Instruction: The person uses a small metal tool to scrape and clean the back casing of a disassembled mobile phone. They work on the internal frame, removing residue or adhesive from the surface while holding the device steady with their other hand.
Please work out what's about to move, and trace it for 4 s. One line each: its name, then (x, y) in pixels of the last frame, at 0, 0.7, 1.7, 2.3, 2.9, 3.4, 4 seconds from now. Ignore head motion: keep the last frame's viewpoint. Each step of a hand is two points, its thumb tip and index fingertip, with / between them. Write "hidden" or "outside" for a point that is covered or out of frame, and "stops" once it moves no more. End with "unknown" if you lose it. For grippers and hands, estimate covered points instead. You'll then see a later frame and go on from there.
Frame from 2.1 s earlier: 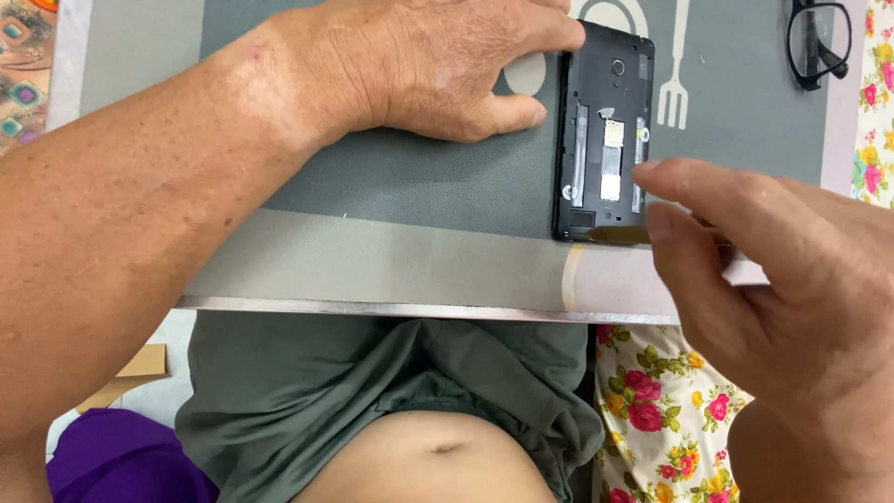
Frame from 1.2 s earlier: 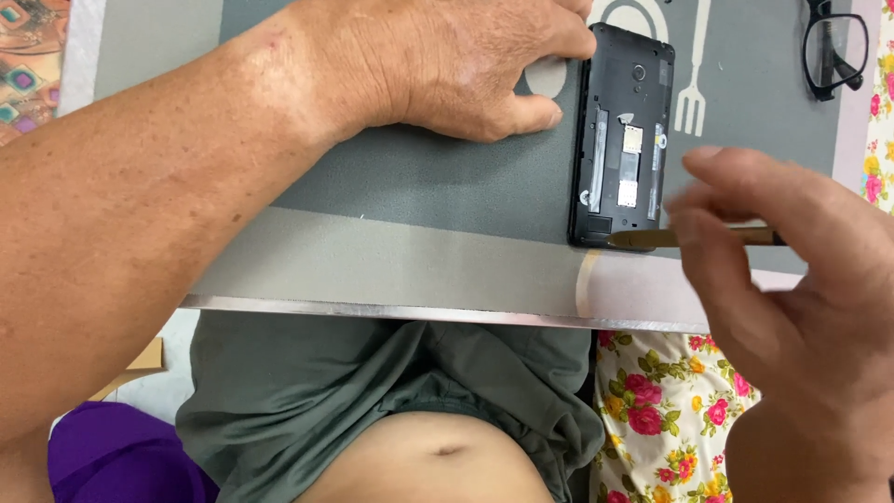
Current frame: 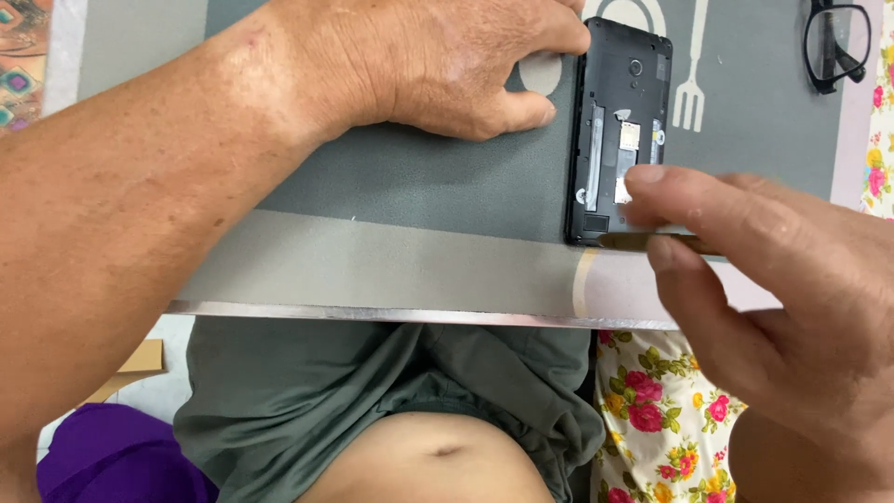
brass precision screwdriver: (657, 243) (658, 229) (674, 231) (639, 232) (660, 230) (688, 228) (675, 232)
left hand: (548, 108)/(546, 68) (547, 102)/(544, 69) (547, 102)/(525, 76) (544, 101)/(520, 75) (548, 105)/(547, 62) (549, 92)/(535, 62) (547, 95)/(527, 66)
right hand: (665, 230)/(642, 183) (710, 192)/(653, 159) (674, 207)/(656, 185) (670, 207)/(643, 181) (695, 212)/(666, 174) (682, 221)/(681, 177) (697, 232)/(668, 190)

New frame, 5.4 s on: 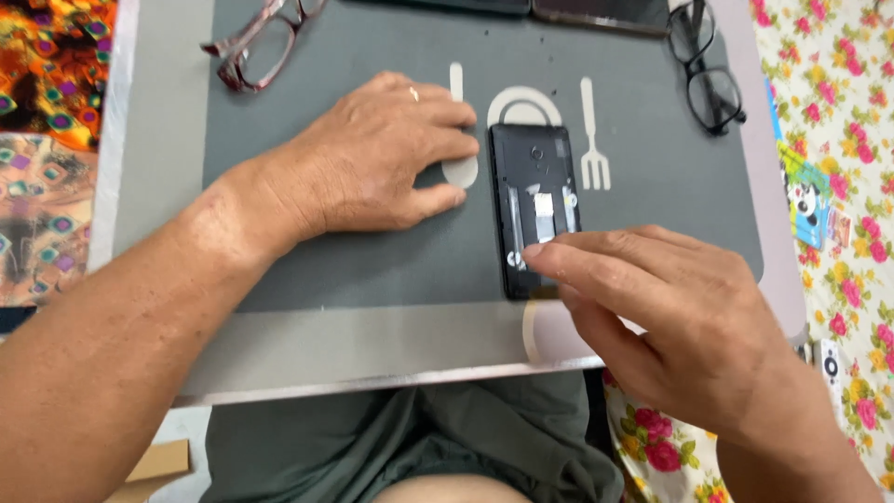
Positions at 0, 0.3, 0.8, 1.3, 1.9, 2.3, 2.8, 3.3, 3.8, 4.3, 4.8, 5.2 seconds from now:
brass precision screwdriver: (550, 292) (553, 292) (558, 293) (546, 293) (544, 292) (555, 295) (545, 291) (572, 291) (582, 286) (595, 287) (601, 85) (576, 79)
left hand: (461, 194)/(449, 171) (456, 183)/(445, 164) (456, 186)/(429, 179) (454, 181)/(425, 176) (453, 181)/(425, 179) (454, 183)/(427, 183) (452, 185)/(423, 184) (451, 183)/(423, 183) (453, 183)/(425, 179) (451, 183)/(427, 176) (458, 164)/(467, 129) (469, 122)/(482, 80)
right hand: (574, 284)/(535, 263) (570, 282)/(524, 269) (570, 281)/(535, 255) (568, 275)/(550, 243) (566, 270)/(534, 253) (559, 296)/(534, 258) (560, 277)/(535, 244) (565, 292)/(547, 231) (561, 273)/(554, 226) (590, 291)/(574, 226) (607, 83)/(624, 20) (580, 72)/(599, 22)

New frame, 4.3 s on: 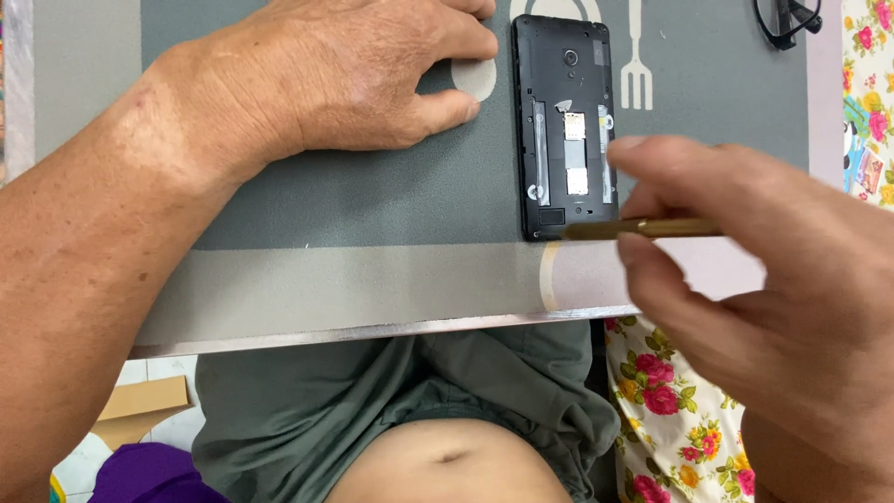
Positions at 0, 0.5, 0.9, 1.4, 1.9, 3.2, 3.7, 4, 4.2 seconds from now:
brass precision screwdriver: (645, 228) outside outside outside outside outside outside hidden hidden
left hand: (463, 95)/(433, 86) (471, 71)/(484, 23) (486, 16)/outside (510, 3)/outside outside/(508, 6) outside/(572, 24) outside (494, 13)/(452, 52) (499, 55)/(489, 63)
right hand: (636, 232)/(628, 147) outside outside outside outside outside outside outside (812, 45)/(822, 63)

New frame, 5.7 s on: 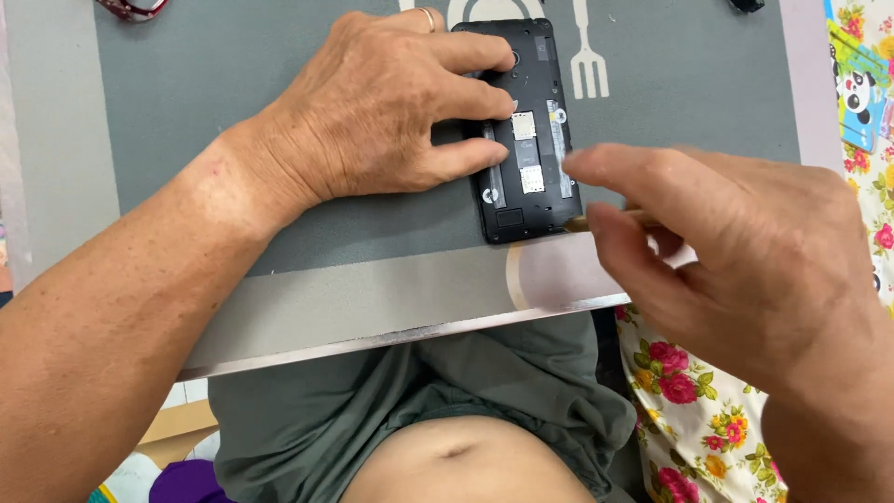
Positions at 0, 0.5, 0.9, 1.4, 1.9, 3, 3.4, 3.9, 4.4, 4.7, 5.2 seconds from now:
brass precision screwdriver: (631, 218) (617, 219) (595, 228) (643, 215) (623, 226) (591, 231) (580, 232) (613, 227) (641, 227) (608, 231) (573, 234)
left hand: (501, 146)/(496, 117) (498, 143)/(490, 121) (498, 140)/(491, 117) (486, 145)/(517, 55) (490, 149)/(513, 65) (489, 144)/(502, 72) (490, 144)/(506, 72) (488, 140)/(502, 74) stops
right hand: (626, 198)/(587, 171) (624, 211)/(567, 176) (612, 215)/(559, 182) (606, 194)/(605, 141) (637, 195)/(591, 170) (621, 231)/(550, 194) (604, 220)/(569, 187) (612, 217)/(587, 167) (583, 208)/(598, 162) (593, 233)/(568, 167) (600, 222)/(557, 194)

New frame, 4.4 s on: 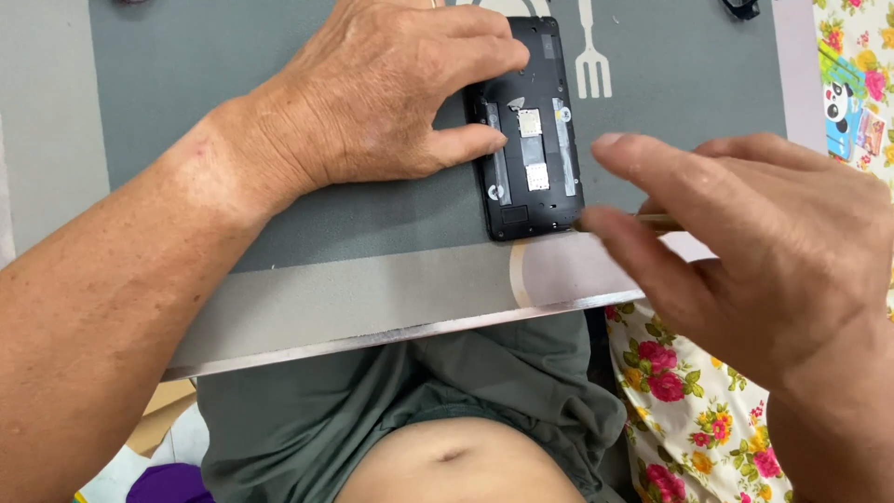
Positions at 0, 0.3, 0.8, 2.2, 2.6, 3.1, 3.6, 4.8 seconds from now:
brass precision screwdriver: (648, 222) (617, 225) (583, 228) (593, 229) (589, 228) (585, 226) (643, 219) (619, 223)
left hand: (493, 134)/(506, 73) (492, 131)/(505, 74) (493, 135)/(506, 74) (480, 85)/(503, 72) (477, 82)/(503, 71) (476, 85)/(504, 69) (474, 84)/(493, 78) (476, 80)/(478, 85)
right hand: (589, 203)/(607, 157) (602, 228)/(579, 161) (610, 216)/(568, 187) (625, 222)/(562, 190) (644, 226)/(557, 206) (616, 209)/(587, 180) (632, 193)/(636, 125) (650, 224)/(593, 168)

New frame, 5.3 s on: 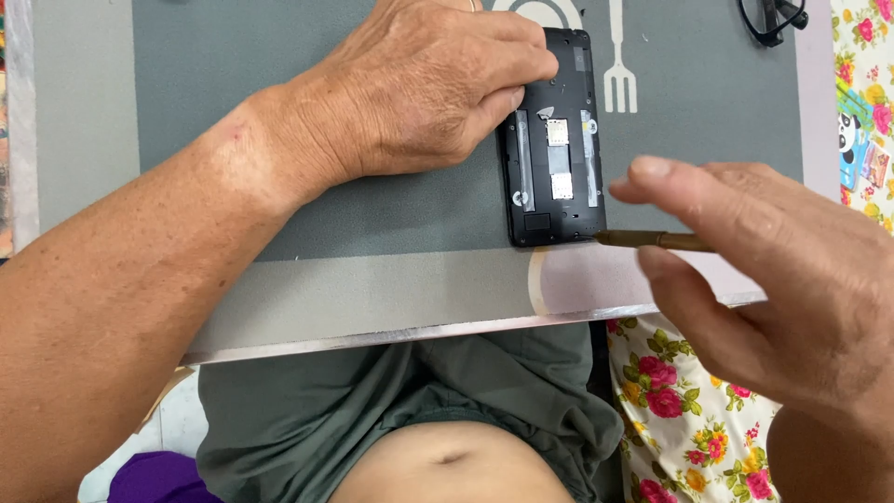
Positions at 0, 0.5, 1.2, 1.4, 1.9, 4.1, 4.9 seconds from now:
brass precision screwdriver: (657, 240) (675, 235) (674, 239) (661, 238) (685, 231) (622, 232) (638, 234)
left hand: (512, 88)/(518, 91) (509, 87)/(533, 83) (514, 90)/(531, 89) (514, 91)/(524, 94) (517, 90)/(520, 97) (505, 121)/(496, 114) (500, 142)/(500, 131)
right hand: (653, 241)/(642, 167) (648, 215)/(657, 159) (694, 222)/(668, 172) (675, 240)/(658, 185) (663, 225)/(669, 154) (653, 232)/(629, 158) (644, 255)/(613, 182)

